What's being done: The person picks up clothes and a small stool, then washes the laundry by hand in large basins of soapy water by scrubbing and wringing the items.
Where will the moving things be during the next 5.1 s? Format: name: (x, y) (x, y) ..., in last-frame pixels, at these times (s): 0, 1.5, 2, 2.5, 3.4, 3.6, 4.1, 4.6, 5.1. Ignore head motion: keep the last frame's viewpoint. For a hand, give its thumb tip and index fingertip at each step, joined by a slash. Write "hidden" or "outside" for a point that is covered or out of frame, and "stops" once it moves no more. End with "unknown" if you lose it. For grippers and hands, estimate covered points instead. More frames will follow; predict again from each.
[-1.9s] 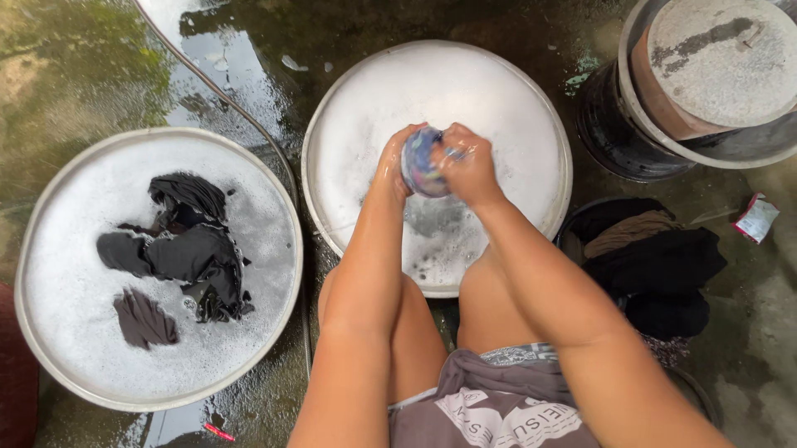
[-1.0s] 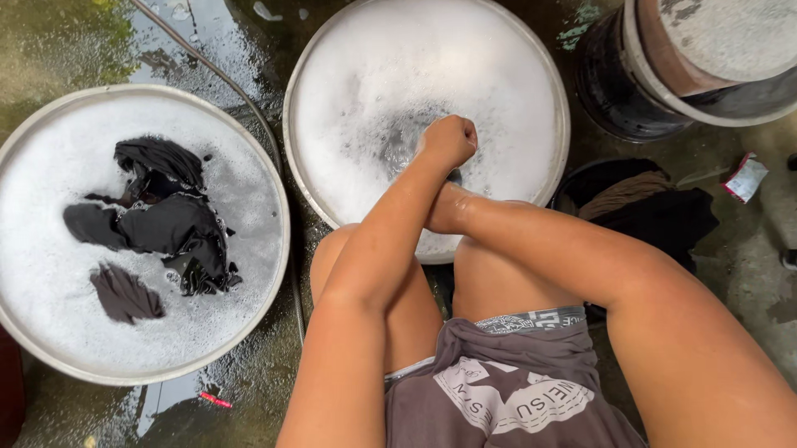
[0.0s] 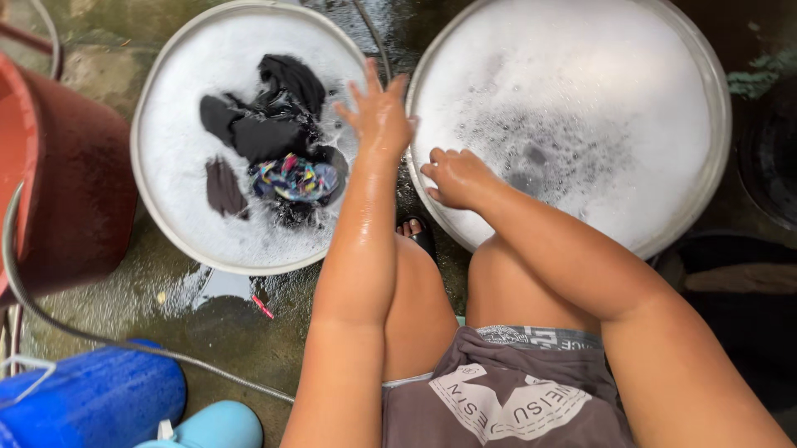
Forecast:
black garment: (750, 321) (678, 288) (738, 249) (456, 101) (433, 84) (422, 100) (431, 131) (428, 139) (431, 116)
left hand: (418, 123)/(401, 74) (530, 279)/(528, 261) (587, 247)/(593, 204) (390, 169)/(380, 153) (421, 138)/(439, 138) (413, 147)/(425, 142) (397, 158)/(390, 152) (400, 208)/(396, 185) (396, 137)/(406, 142)
right hand: (431, 192)/(429, 175) (603, 298)/(617, 283) (671, 255)/(704, 242) (456, 148)/(465, 130) (454, 117)/(458, 99) (413, 150)/(426, 138) (477, 149)/(481, 157) (449, 173)/(453, 173) (414, 144)/(418, 144)

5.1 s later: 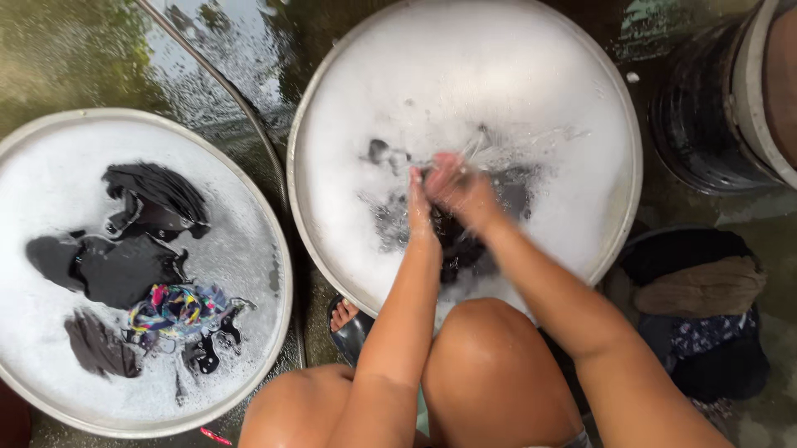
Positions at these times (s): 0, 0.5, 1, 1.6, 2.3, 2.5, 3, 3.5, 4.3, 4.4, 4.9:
black garment: (463, 218) (457, 222) (452, 212) (449, 222) (453, 209) (473, 198) (707, 235) (450, 206) (450, 203) (462, 218) outside
left hand: (415, 170)/(427, 167) (433, 188)/(431, 198) (418, 241)/(407, 231) (398, 220)/(395, 209) (379, 215)/(378, 209) (371, 173)/(374, 170) (434, 117)/(460, 95) (408, 246)/(407, 213) (426, 248)/(426, 248) (408, 236)/(407, 240) unknown
right hand: (437, 186)/(443, 185) (469, 152)/(475, 156) (454, 210)/(460, 193) (470, 198)/(477, 181) (500, 183)/(498, 174) (574, 171)/(576, 157) outside (511, 205)/(513, 209) (493, 261)/(494, 252) (528, 256)/(529, 246) unknown

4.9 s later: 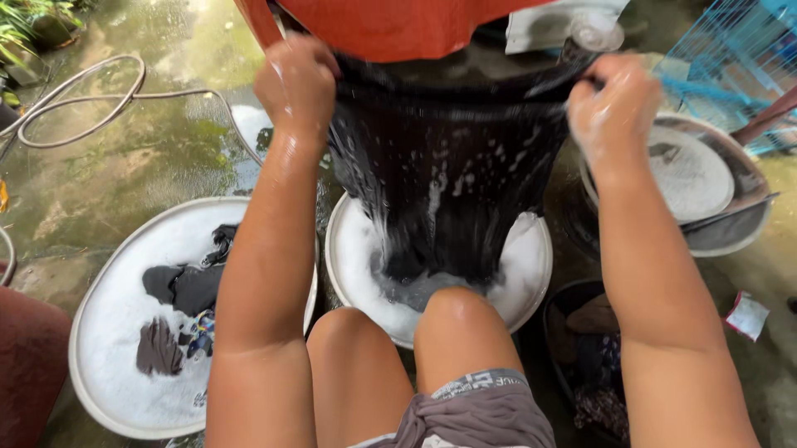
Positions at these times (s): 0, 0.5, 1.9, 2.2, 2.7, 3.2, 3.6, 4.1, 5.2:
black garment: (442, 162) (417, 208) (432, 193) (509, 157) (459, 195) (403, 193) (402, 191) (415, 197) (437, 193)
left hand: (315, 62)/(332, 73) (360, 184)/(356, 179) (440, 185)/(417, 144) (469, 208)/(458, 203) (448, 200)/(452, 174) (342, 174)/(368, 178) (352, 167)/(372, 163) (383, 167)/(397, 171) (406, 162)/(420, 170)
right hand: (591, 86)/(583, 71) (483, 200)/(476, 199) (443, 145)/(440, 137) (590, 93)/(589, 74) (485, 192)/(456, 200) (446, 179)/(431, 176) (447, 178)/(420, 184) (442, 180)/(444, 178) (462, 168)/(468, 177)

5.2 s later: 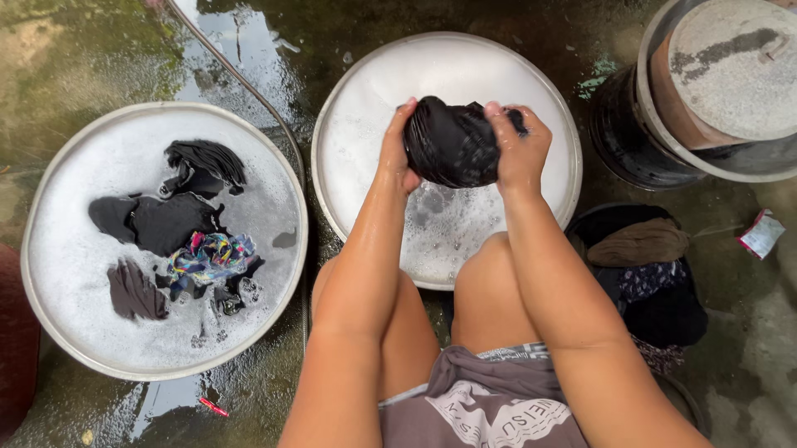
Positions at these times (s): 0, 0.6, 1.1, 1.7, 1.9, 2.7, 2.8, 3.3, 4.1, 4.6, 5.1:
black garment: (453, 144) (447, 187) (443, 184) (438, 188) (440, 193) (327, 152) (292, 162) (199, 233) (253, 214) stops
left hand: (410, 100)/(427, 106) (469, 148)/(468, 152) (464, 154)/(456, 153) (466, 161)/(463, 157) (466, 169)/(465, 167) (317, 118)/(320, 123) (280, 133)/(285, 142) (258, 175)/(245, 191) (281, 206)/(266, 203) (296, 245)/(283, 234) (411, 393)/(407, 386)
right hand: (491, 111)/(498, 122) (434, 244)/(438, 241) (405, 241)/(404, 239) (399, 245)/(402, 242) (403, 251)/(406, 248) (432, 104)/(426, 117) (409, 118)/(410, 120) (366, 149)/(371, 148) (326, 216)/(324, 207) (368, 252)/(366, 249) (445, 360)/(432, 346)

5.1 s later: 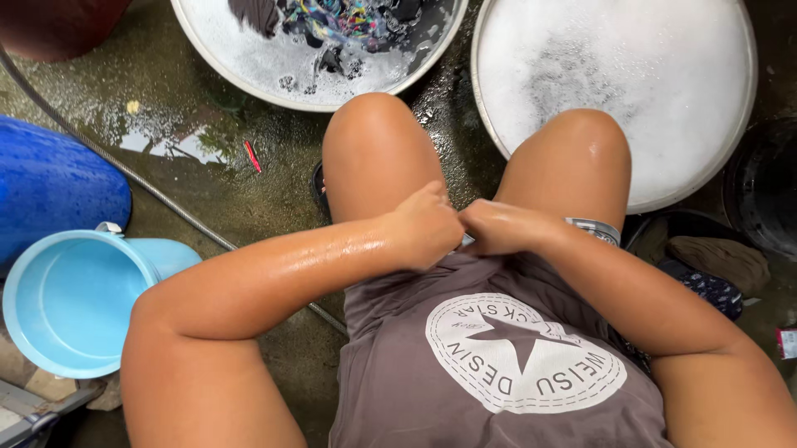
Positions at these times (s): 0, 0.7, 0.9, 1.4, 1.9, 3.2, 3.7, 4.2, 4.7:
multicolored patterned garment: (339, 21) (339, 21) (339, 21) (339, 21) (339, 21) (374, 118) (383, 141) (401, 132) (391, 153)
left hand: (434, 251)/(432, 246) (435, 175)/(433, 132) (429, 141)/(423, 106) (416, 224)/(399, 198) (385, 273)/(382, 259) (388, 169)/(385, 151) (392, 165)/(367, 153) (370, 129)/(373, 134) (352, 135)/(353, 135)
right hand: (466, 253)/(461, 239) (484, 119)/(487, 113) (478, 105)/(482, 92) (476, 127)/(482, 119) (465, 241)/(455, 236) (397, 150)/(393, 133) (398, 167)/(390, 152) (404, 83)/(401, 90) (423, 119)/(426, 119)

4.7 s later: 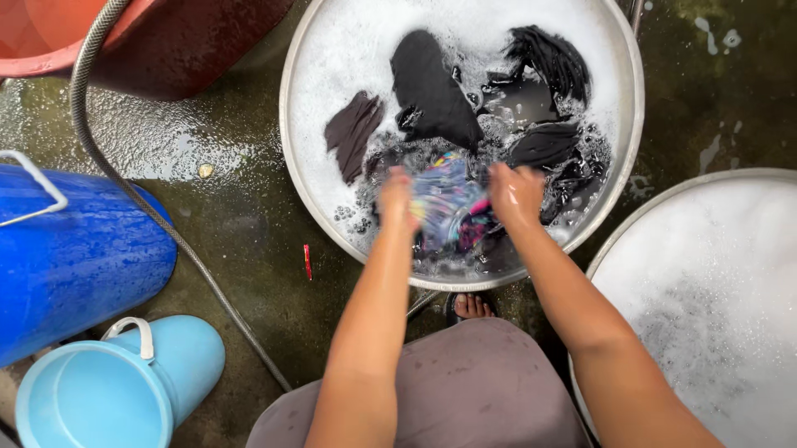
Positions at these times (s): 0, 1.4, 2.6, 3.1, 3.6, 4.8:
multicolored patterned garment: (446, 205) (437, 201) (476, 208) (439, 188) (446, 192) (427, 173)
left hand: (405, 172)/(406, 169) (409, 177)/(431, 172) (453, 177)/(466, 184) (399, 187)/(391, 175) (410, 213)/(407, 210) (410, 186)/(406, 174)
right hand: (490, 174)/(493, 172) (429, 192)/(435, 181) (462, 174)/(465, 180) (441, 213)/(438, 205) (453, 205)/(457, 207) (460, 193)/(442, 173)

